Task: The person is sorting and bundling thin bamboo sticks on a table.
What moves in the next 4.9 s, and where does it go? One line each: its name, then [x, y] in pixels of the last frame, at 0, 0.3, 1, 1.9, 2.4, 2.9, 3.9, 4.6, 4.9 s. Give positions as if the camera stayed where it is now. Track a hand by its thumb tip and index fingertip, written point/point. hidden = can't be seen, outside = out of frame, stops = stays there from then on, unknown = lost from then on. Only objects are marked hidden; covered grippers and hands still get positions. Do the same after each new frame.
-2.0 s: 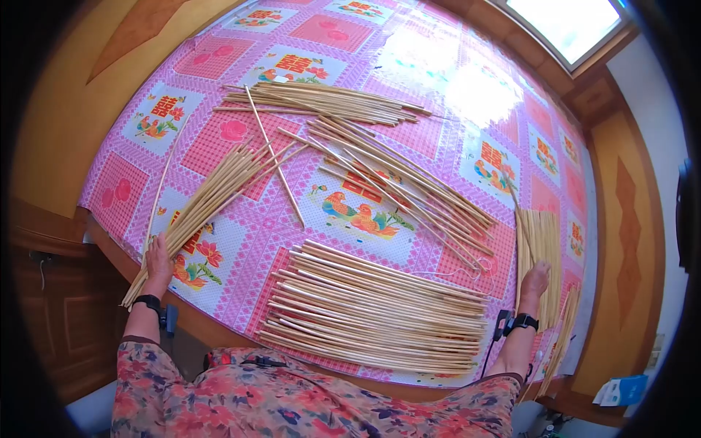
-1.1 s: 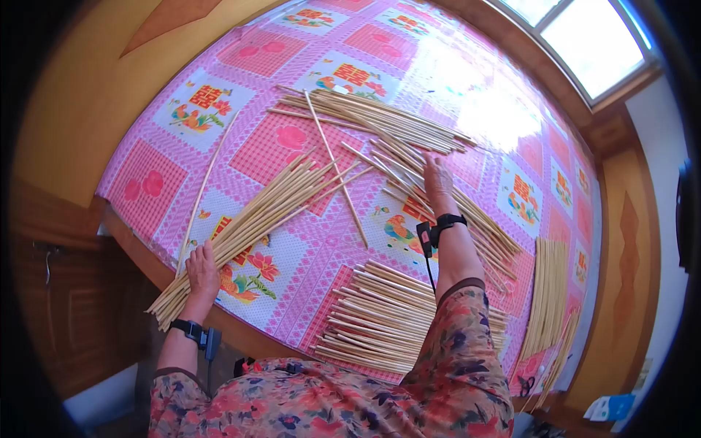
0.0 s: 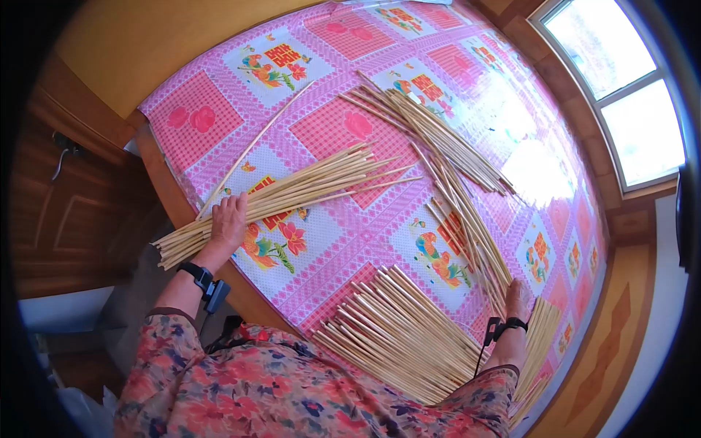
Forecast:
large bundle of bamboo sticks: [274, 199] [275, 198] [265, 207] [273, 203] [270, 206] [254, 208] [272, 205] [259, 207] [257, 201]
thin bamboo stick: hidden hidden hidden hidden hidden hidden hidden [286, 211] [382, 231]
left hand: [237, 212]/[242, 191] [237, 215]/[242, 191] [232, 218]/[239, 197] [230, 214]/[238, 197] [233, 213]/[238, 203] [235, 214]/[236, 205] [229, 216]/[232, 206] [222, 211]/[227, 203] [222, 206]/[226, 194]
right hand: [511, 283]/[512, 284] [496, 254]/[494, 250] [387, 186]/[384, 178] [513, 287]/[511, 285] [488, 237]/[487, 226] [242, 158]/[236, 153] [483, 258]/[482, 252] [394, 200]/[392, 198] [501, 250]/[499, 250]

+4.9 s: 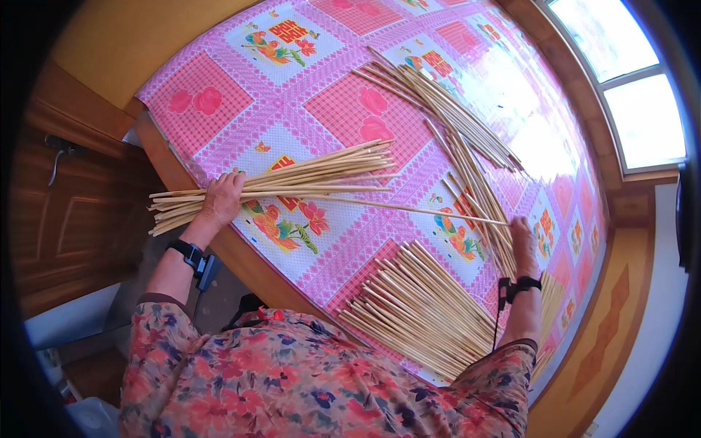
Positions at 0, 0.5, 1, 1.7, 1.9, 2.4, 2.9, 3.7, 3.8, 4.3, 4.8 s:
large bundle of bamboo sticks: [274, 182] [275, 172] [289, 168] [304, 142] [305, 142] [307, 151] [307, 153] [305, 146] stops
thin bamboo stick: hidden hidden hidden hidden hidden hidden [286, 129] [274, 137] [268, 139] [264, 148] [279, 139]
left hand: [236, 190]/[241, 177] [234, 182]/[238, 172] [266, 211]/[268, 201] [310, 162]/[315, 161] [313, 157]/[319, 157] [303, 149]/[316, 158] [298, 147]/[311, 155] [283, 138]/[297, 145] [278, 143]/[287, 145] [273, 153]/[277, 149] [255, 153]/[252, 141]
right hand: [514, 226]/[513, 225] [531, 286]/[529, 285] [518, 260]/[517, 253] [321, 142]/[318, 149] [318, 149]/[315, 152] [324, 155]/[318, 158] [325, 153]/[333, 147] [317, 148]/[315, 151] [323, 148]/[321, 150] [311, 153]/[311, 159] [321, 153]/[320, 159]

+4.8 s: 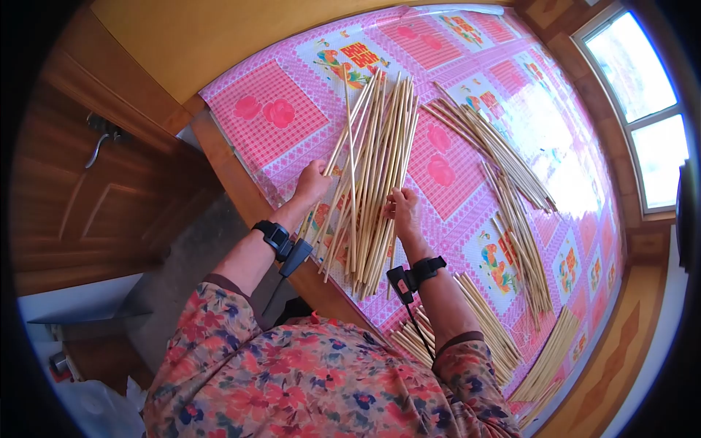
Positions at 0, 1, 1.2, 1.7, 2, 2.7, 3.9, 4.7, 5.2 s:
thin bamboo stick: [352, 164] [350, 169] [351, 168] [344, 158] [331, 162] [318, 150] hidden hidden hidden
thin bamboo stick: [394, 175] [373, 179] [375, 178] [365, 172] [377, 174] [373, 176] [383, 184] [385, 180] [357, 175]
left hand: [327, 175]/[323, 161] [346, 196]/[339, 194] [347, 198]/[339, 197] [324, 191]/[318, 187] [307, 185]/[305, 183] [320, 187]/[318, 181] [346, 195]/[337, 193] [334, 186]/[332, 191] [332, 187]/[337, 187]
right hand: [394, 185]/[391, 190] [369, 199]/[369, 201] [368, 197]/[368, 200] [365, 192]/[363, 193] [371, 190]/[368, 194] [368, 191]/[365, 196] [376, 195]/[374, 202] [385, 193]/[379, 198] [352, 181]/[344, 184]

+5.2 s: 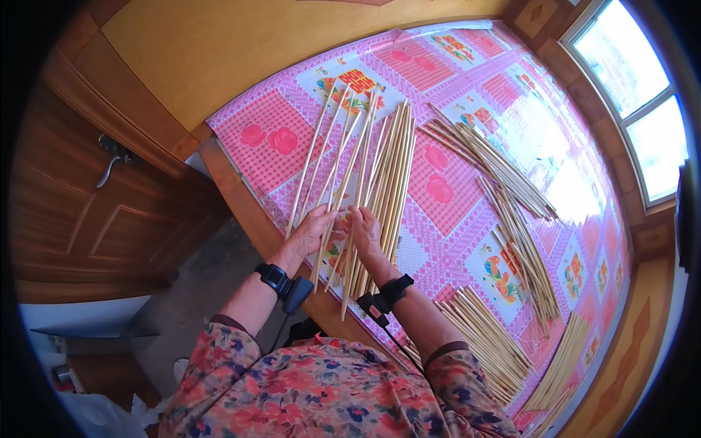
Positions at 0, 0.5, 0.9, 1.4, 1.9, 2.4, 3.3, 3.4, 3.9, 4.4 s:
small bunch of bamboo sticks: [334, 200] [318, 195] [307, 191] [316, 182] [328, 184] [334, 190] [331, 201] [331, 201] [339, 197] [343, 192]
thin bamboo stick: [358, 197] [359, 197] [354, 197] [354, 181] [347, 180] [347, 190] hidden hidden hidden hidden
left hand: [335, 209]/[340, 209] [325, 208]/[326, 205] [318, 200]/[314, 202] [323, 194]/[323, 196] [341, 198]/[339, 195] [343, 200]/[342, 197] [341, 207]/[338, 205] [342, 207]/[341, 203] [352, 206]/[340, 203] [350, 204]/[343, 199]
right hand: [354, 203]/[347, 206] [342, 204]/[341, 211] [343, 220]/[355, 222] [345, 236]/[349, 243] [338, 261]/[332, 263] [332, 250]/[333, 257] [379, 215]/[385, 218] [379, 215]/[385, 217] [377, 214]/[382, 217] [385, 216]/[388, 215]

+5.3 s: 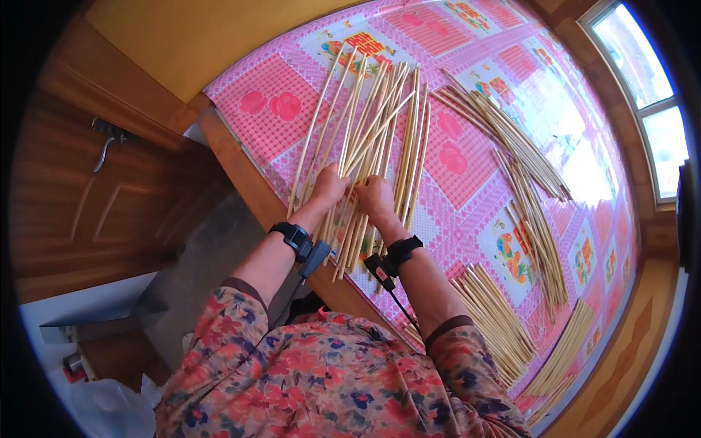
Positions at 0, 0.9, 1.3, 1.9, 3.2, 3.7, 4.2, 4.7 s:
small bunch of bamboo sticks: [348, 164] [344, 148] [328, 155] [331, 149] [338, 159] [344, 153] [346, 158] [353, 164]
thin bamboo stick: hidden hidden hidden hidden hidden hidden [411, 183] [417, 169]
left hand: [347, 177]/[347, 172] [353, 167]/[352, 161] [340, 167]/[337, 163] [339, 170]/[337, 166] [343, 178]/[345, 170] [348, 177]/[347, 167] [350, 178]/[349, 173] [363, 182]/[364, 176]
right hand: [357, 184]/[366, 187] [355, 182]/[351, 180] [400, 189]/[399, 188] [361, 194]/[368, 198] [400, 190]/[407, 189] [400, 189]/[405, 185] [418, 185]/[419, 183] [408, 190]/[410, 192]

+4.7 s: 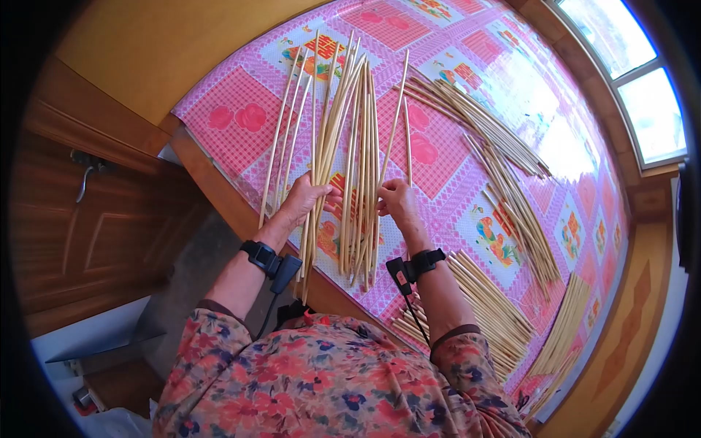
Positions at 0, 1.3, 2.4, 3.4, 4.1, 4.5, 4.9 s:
small bunch of bamboo sticks: [320, 166] [290, 163] [303, 176] [306, 178] [252, 185] [278, 176] [268, 175]
thin bamboo stick: [386, 164] [358, 187] [378, 180] stops
left hand: [331, 183]/[331, 177] [302, 181]/[299, 177] [314, 188]/[311, 185] [319, 196]/[323, 188] [266, 201]/[268, 196] [292, 202]/[292, 193] [279, 200]/[278, 192]
right hand: [378, 186]/[380, 187] [382, 188]/[391, 185] [373, 221]/[377, 223] [328, 247]/[331, 249] [367, 216]/[367, 216] [355, 210]/[365, 212] [353, 206]/[361, 208]

